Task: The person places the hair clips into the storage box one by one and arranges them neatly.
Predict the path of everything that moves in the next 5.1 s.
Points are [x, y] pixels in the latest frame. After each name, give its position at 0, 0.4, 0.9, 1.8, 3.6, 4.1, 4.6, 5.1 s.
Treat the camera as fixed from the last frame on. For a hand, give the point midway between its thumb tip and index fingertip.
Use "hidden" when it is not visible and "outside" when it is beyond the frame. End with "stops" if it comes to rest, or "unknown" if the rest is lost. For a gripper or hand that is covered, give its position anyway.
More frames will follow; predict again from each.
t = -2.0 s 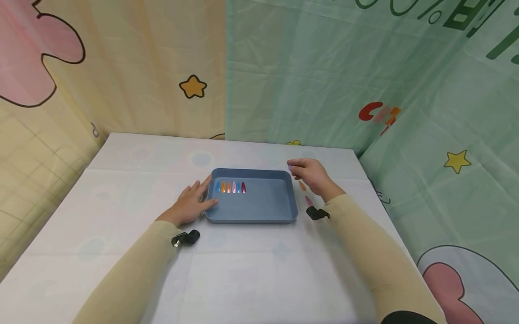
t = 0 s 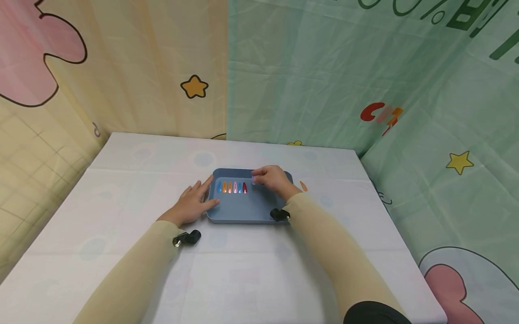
right hand: [250, 178] [249, 178] [247, 182] [246, 186] [246, 188] [247, 186] [266, 166] [297, 172]

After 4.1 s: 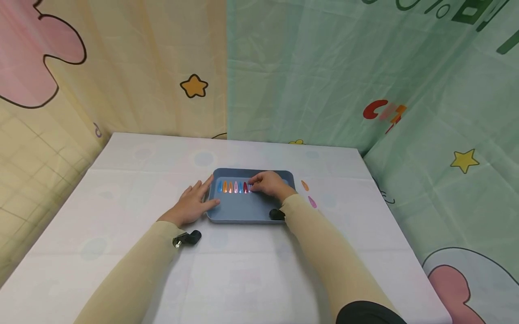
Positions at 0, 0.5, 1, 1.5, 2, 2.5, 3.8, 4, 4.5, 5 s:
right hand: [248, 186] [267, 165] [298, 171] [315, 193] [319, 209] [319, 215] stops

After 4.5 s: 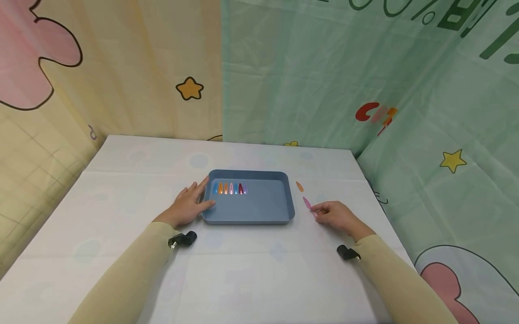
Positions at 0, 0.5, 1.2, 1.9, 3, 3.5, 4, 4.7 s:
light pink hair clip: [315, 214] [315, 213] [312, 194] [298, 182] [267, 176] [259, 176] [255, 180] [254, 180]
right hand: [312, 216] [313, 214] [310, 193] [296, 180] [264, 174] [256, 174] [252, 178] [251, 178]

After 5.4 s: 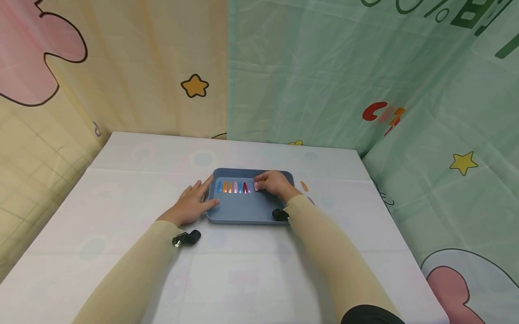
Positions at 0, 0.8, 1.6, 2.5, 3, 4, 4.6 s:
right hand: [253, 184] [252, 187] [252, 188] [252, 188] [252, 189] [256, 182] [292, 172]

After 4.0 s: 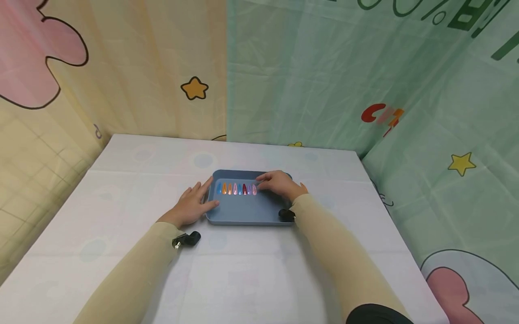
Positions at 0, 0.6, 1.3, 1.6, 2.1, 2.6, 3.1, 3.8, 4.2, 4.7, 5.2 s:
bright pink hair clip: [311, 203] [311, 203] [311, 203] [311, 204] [311, 204] [310, 203] [311, 203] [311, 202] [310, 202] [311, 193] [311, 180]
right hand: [255, 184] [291, 173] [311, 199] [310, 203] [310, 204] [309, 204] [310, 204] [309, 204] [309, 203] [309, 194] [308, 178]

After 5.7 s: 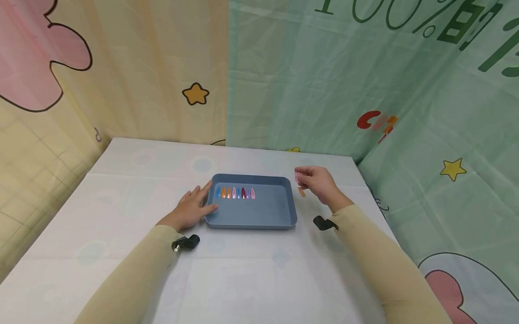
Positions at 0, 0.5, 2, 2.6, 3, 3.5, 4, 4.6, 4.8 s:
bright pink hair clip: [297, 177] [281, 178] [261, 186] [260, 189] [260, 192] stops
right hand: [295, 173] [278, 174] [257, 185] [256, 187] [256, 190] stops

